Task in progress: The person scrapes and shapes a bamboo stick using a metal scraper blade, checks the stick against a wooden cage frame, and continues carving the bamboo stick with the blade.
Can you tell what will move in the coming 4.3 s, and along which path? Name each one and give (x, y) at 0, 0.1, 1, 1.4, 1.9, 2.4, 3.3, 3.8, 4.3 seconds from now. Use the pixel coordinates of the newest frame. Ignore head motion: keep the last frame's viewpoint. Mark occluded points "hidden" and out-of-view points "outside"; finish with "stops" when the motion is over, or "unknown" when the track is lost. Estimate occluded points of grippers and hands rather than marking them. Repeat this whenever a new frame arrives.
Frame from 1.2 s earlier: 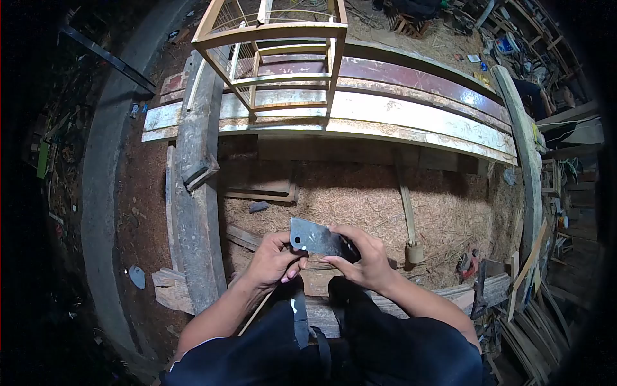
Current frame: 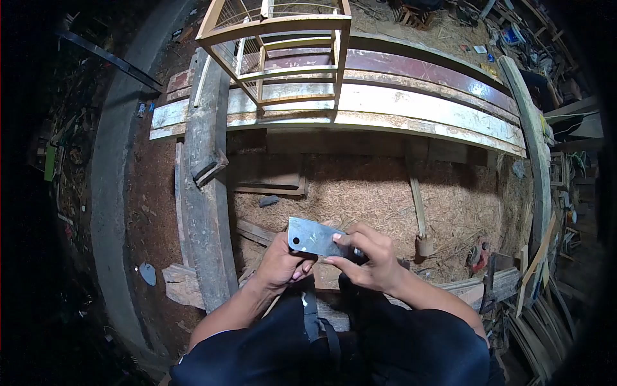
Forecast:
metal scraper blade: (320, 239) (327, 226) (320, 239) (320, 238) (321, 237) (322, 236) (319, 242) (322, 240) (329, 230)

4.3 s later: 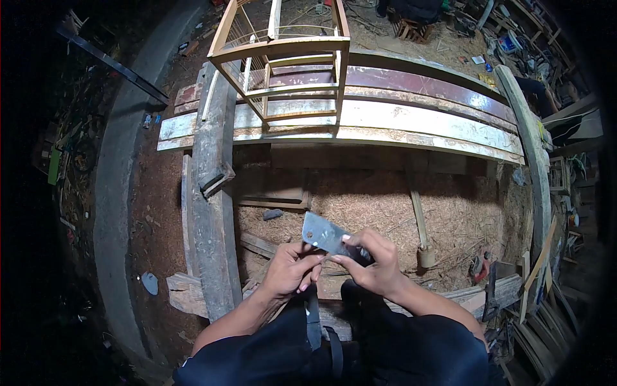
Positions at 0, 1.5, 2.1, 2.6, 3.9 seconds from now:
metal scraper blade: (331, 237) (326, 241) (324, 247) (330, 240) (324, 249)

